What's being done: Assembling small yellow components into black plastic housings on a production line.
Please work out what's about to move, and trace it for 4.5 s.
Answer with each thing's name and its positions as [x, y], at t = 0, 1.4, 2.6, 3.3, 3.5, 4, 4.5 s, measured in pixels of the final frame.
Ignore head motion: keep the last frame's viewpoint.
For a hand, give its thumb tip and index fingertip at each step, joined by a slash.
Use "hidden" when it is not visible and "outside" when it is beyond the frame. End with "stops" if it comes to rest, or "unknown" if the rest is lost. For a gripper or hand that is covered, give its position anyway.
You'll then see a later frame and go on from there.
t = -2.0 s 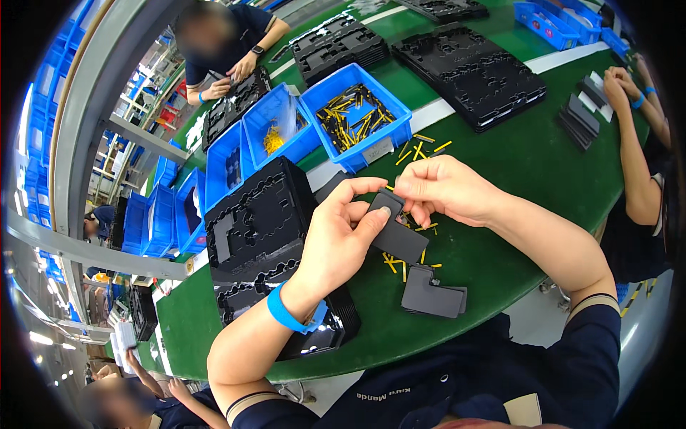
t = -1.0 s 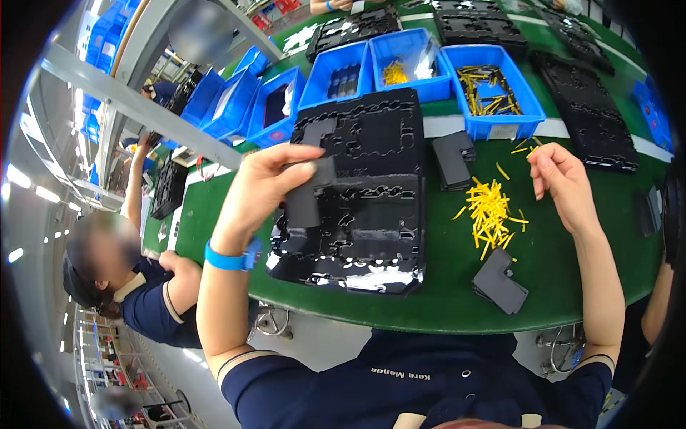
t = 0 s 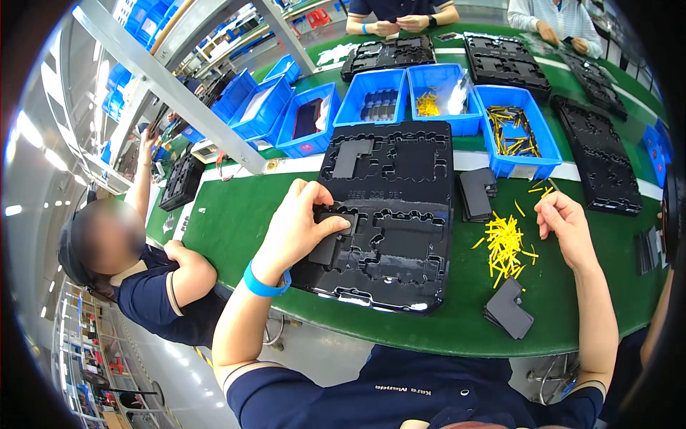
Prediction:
black L-shaped plastic housing: [329, 240] hidden [336, 228] stops
left hand: [344, 225]/[326, 203] [309, 109]/[300, 112] [301, 105]/[303, 103] [506, 428]/[532, 388] outside/[539, 386] [487, 403]/[506, 378] [473, 310]/[512, 272]
right hand: [542, 203]/[539, 212] [524, 207]/[518, 214] [536, 214]/[534, 221] [542, 205]/[537, 210] [562, 193]/[557, 196] [565, 188]/[562, 190] [555, 210]/[558, 199]

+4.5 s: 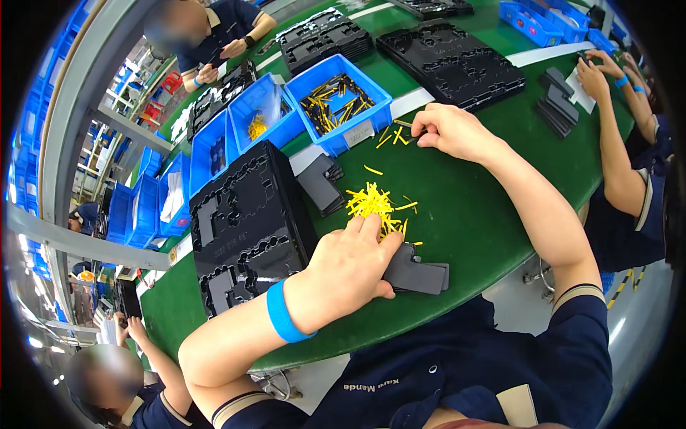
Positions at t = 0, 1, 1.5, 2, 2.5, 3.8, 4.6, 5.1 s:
black L-shaped plastic housing: [413, 273] [375, 203] [371, 204] [375, 195] [381, 195] [381, 200] [382, 194] [368, 197]
thin yellow and black strip: [404, 124] [383, 173] [379, 178] hidden hidden hidden hidden hidden
left hand: [384, 288]/[398, 233] [367, 178]/[373, 174] [364, 184]/[362, 183] [365, 191]/[359, 169] [373, 195]/[367, 179] [371, 189]/[368, 162] [370, 182]/[369, 151] [355, 179]/[358, 151]
right hand: [423, 143]/[420, 131] [392, 173]/[389, 171] [388, 154]/[385, 149] [385, 156]/[378, 146] [378, 170]/[375, 167] [380, 164]/[389, 174] [380, 154]/[388, 168] [385, 178]/[376, 167]

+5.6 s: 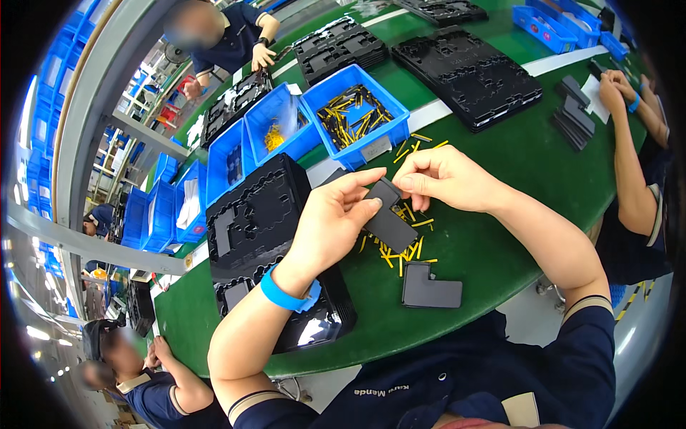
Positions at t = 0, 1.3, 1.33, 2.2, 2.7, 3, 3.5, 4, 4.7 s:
black L-shaped plastic housing: [387, 220] [260, 204] stops
black L-shaped plastic housing: [429, 290] [429, 290] [429, 290] [429, 290] [429, 290] [429, 290] [429, 290] [431, 289] [397, 212]
thin yellow and black strip: hidden [415, 137] [414, 137] [403, 188] [402, 193] [403, 198] hidden hidden hidden
left hand: [378, 205]/[382, 174] [256, 184]/[256, 183] [257, 184]/[254, 183] [398, 197]/[390, 193] [395, 192]/[390, 192] [394, 195]/[389, 193] [413, 259]/[412, 231] [415, 284]/[412, 258] [385, 198]/[381, 190]
right hand: [400, 182]/[400, 190] [427, 145]/[430, 141] [426, 145]/[429, 142] [408, 192]/[406, 189] [408, 195]/[407, 186] [410, 198]/[411, 193] [416, 150]/[411, 141] [406, 164]/[403, 159] [397, 179]/[392, 177]

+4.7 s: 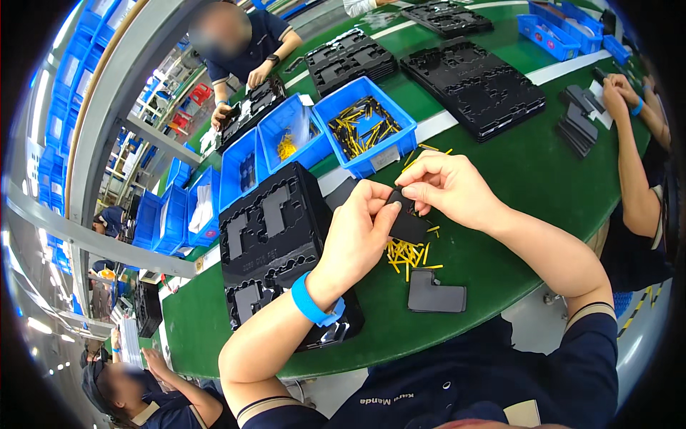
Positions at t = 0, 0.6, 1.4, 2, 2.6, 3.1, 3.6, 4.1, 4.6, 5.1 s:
black L-shaped plastic housing: [405, 220] [407, 221] [401, 223] [388, 219] [282, 295] [296, 292] [290, 284] stops
thin yellow and black strip: hidden hidden hidden hidden [430, 144] [426, 146] [409, 214] [405, 217] hidden hidden
left hand: [394, 207]/[390, 199] [395, 206]/[390, 198] [387, 201]/[387, 182] [374, 187]/[378, 169] [279, 285]/[278, 268] [291, 284]/[270, 265] [401, 228]/[394, 222] [398, 222]/[397, 223] [426, 306]/[423, 257] [415, 309]/[422, 262]
right hand: [406, 189]/[400, 186] [405, 190]/[400, 187] [407, 192]/[400, 190] [421, 177]/[411, 171] [440, 166]/[446, 161] [430, 173]/[435, 170] [417, 214]/[414, 208] [417, 218]/[415, 213] [426, 180]/[413, 170] [420, 191]/[411, 189]

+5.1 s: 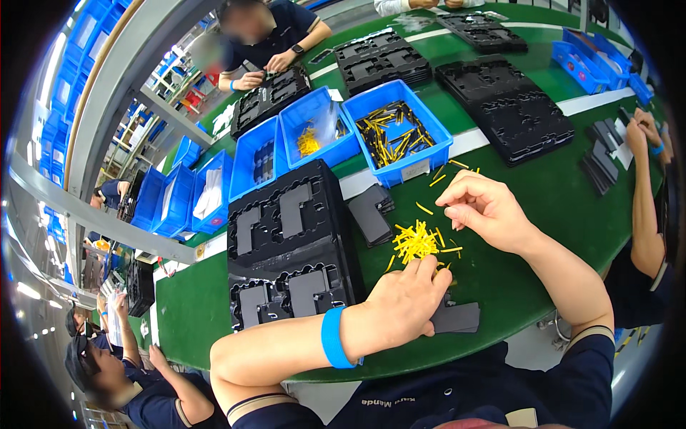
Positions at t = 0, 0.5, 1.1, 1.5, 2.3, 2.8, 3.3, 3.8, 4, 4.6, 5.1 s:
black L-shaped plastic housing: [451, 314] [454, 319] [428, 245] [434, 245] [434, 248] [433, 249] [431, 253] [223, 217] [172, 253] [181, 280] [235, 242]
black molded plastic tray: [505, 106] [505, 106] [505, 106] [505, 106] [505, 106] [505, 106] [505, 106] [505, 106] [498, 104] [313, 233] [280, 274]
left hand: [426, 325]/[440, 279] [428, 329]/[442, 287] [421, 222]/[420, 215] [421, 229]/[416, 220] [428, 230]/[421, 211] [423, 224]/[423, 201] [422, 233]/[419, 205] [193, 197]/[201, 171] [147, 247]/[153, 221] [164, 267]/[164, 244] [231, 218]/[230, 213]
right hand: [450, 210]/[443, 206] [448, 209]/[442, 208] [445, 200]/[439, 192] [435, 209]/[432, 207] [432, 212]/[434, 217] [438, 205]/[441, 214] [437, 202]/[439, 204] [551, 152]/[535, 123] [549, 137]/[535, 117] [346, 292]/[330, 262] [298, 331]/[286, 296]

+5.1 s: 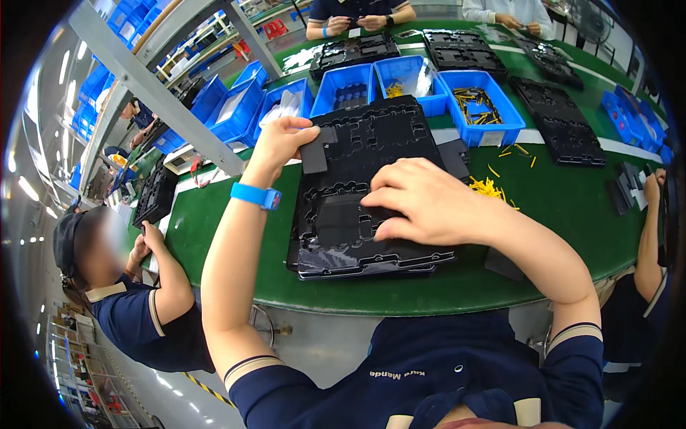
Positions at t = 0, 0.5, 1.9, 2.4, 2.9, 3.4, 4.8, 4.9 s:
black L-shaped plastic housing: [315, 150] [327, 139] [338, 134] stops
black L-shaped plastic housing: [502, 265] [502, 265] [502, 265] [501, 268] [540, 183] [492, 186] [494, 178] [493, 171]
black molded plastic tray: [370, 182] [370, 181] [376, 169] stops
thin yellow and black strip: hidden hidden [497, 150] [502, 146] [504, 154] [506, 164] hidden hidden
left hand: [316, 128]/[311, 126] [329, 126]/[320, 123] [480, 276]/[502, 230] [476, 278]/[492, 232] [526, 181]/[531, 166] [497, 160]/[498, 161] [493, 171]/[491, 156] [489, 164]/[483, 156]
right hand: [380, 240]/[374, 203] [376, 234]/[369, 196] [502, 168]/[503, 163] [509, 160]/[514, 158] [512, 165]/[510, 160] [512, 167]/[511, 163] [509, 156]/[506, 149] [508, 149]/[505, 147]

